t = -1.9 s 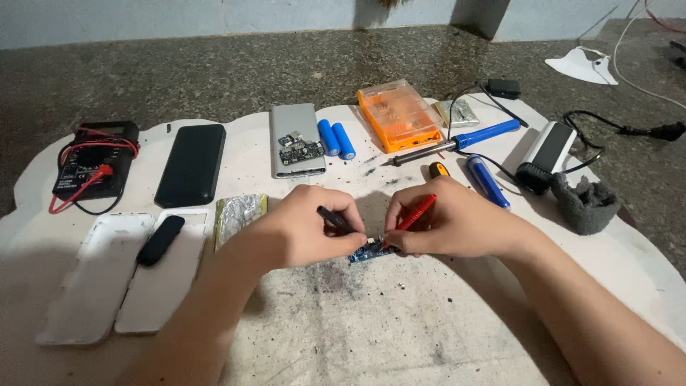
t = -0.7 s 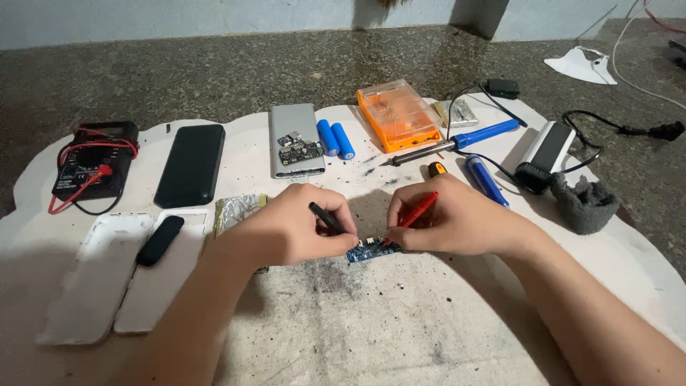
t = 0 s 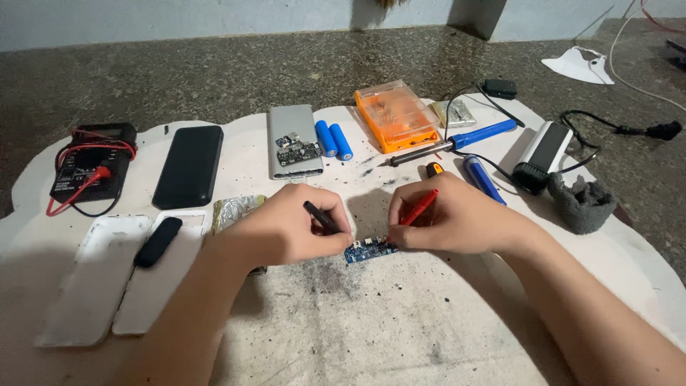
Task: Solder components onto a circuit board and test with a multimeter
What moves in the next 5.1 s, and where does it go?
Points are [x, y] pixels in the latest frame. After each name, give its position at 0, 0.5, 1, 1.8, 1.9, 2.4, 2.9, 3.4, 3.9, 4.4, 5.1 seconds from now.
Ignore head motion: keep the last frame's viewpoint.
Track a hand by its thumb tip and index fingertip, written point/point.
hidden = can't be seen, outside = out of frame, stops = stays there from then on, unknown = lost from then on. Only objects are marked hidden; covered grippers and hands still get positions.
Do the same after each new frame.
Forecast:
black multimeter probe: [323, 219] [323, 219] [325, 219] [326, 219] [326, 219] [327, 219] [327, 219] [327, 219] [320, 219] [323, 220] [316, 197]
red multimeter probe: [416, 211] [415, 212] [415, 212] [415, 213] [414, 213] [414, 211] [415, 211] [414, 211] [417, 210] [417, 212] [426, 195]
left hand: [347, 241]/[351, 238] [350, 240]/[349, 240] [350, 240]/[350, 241] [351, 242]/[350, 242] [350, 241]/[350, 240] [353, 240]/[352, 242] [351, 242]/[350, 241] [352, 243]/[351, 242] [351, 246]/[348, 243] [350, 243]/[346, 244] [340, 200]/[320, 225]
right hand: [389, 238]/[397, 237] [388, 238]/[399, 237] [388, 239]/[400, 237] [389, 240]/[399, 238] [390, 241]/[398, 236] [388, 241]/[397, 236] [389, 239]/[397, 237] [387, 240]/[396, 237] [390, 239]/[400, 236] [392, 242]/[403, 239] [404, 202]/[423, 230]

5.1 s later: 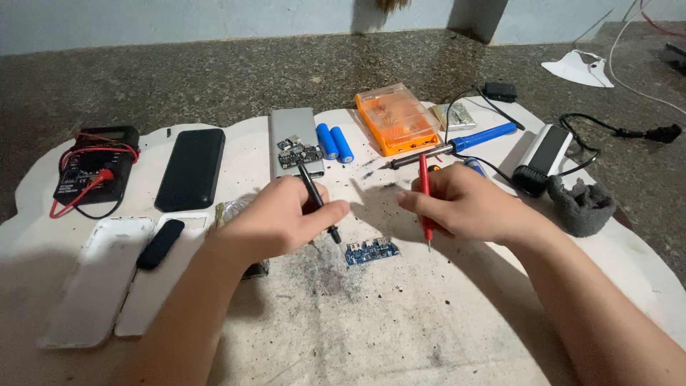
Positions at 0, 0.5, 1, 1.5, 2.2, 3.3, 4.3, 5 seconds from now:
black multimeter probe: [316, 199] [357, 206] [370, 210] [241, 141] [222, 142] [250, 152] [241, 161] [241, 161]
red multimeter probe: [426, 197] [396, 219] [386, 221] [265, 151] [231, 148] [255, 156] [248, 162] [248, 162]
left hand: [340, 202]/[320, 227] [383, 207]/[371, 227] [403, 230]/[386, 236] [259, 133]/[267, 148] [244, 158]/[223, 146] [250, 170]/[250, 163] [330, 226]/[328, 233] [362, 270]/[355, 251]
right hand: [403, 204]/[422, 232] [376, 257]/[360, 200] [370, 271]/[363, 187] [394, 193]/[384, 173] [418, 166]/[412, 162] [434, 158]/[444, 157] [480, 146]/[498, 159] [485, 149]/[477, 137]

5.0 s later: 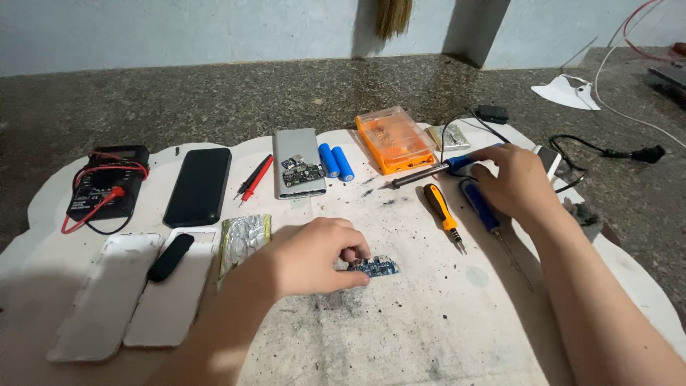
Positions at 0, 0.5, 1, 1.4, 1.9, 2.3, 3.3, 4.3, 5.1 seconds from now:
blue-handled soldering iron: [452, 164] [454, 165] [466, 145] [464, 157] [469, 156] [471, 187] [458, 197] stops
left hand: [364, 282]/[358, 264] [362, 282]/[358, 264] [357, 261]/[359, 263] [357, 258]/[363, 263] [357, 257]/[365, 264] [358, 256]/[368, 264] [357, 258]/[369, 264] [360, 259]/[375, 259] [359, 259]/[375, 260]
right hand: [479, 167]/[472, 156] [463, 141]/[478, 153] [475, 121]/[477, 124] [471, 141]/[459, 148] [482, 140]/[496, 140] [481, 166]/[494, 164] [467, 184]/[477, 183] stops

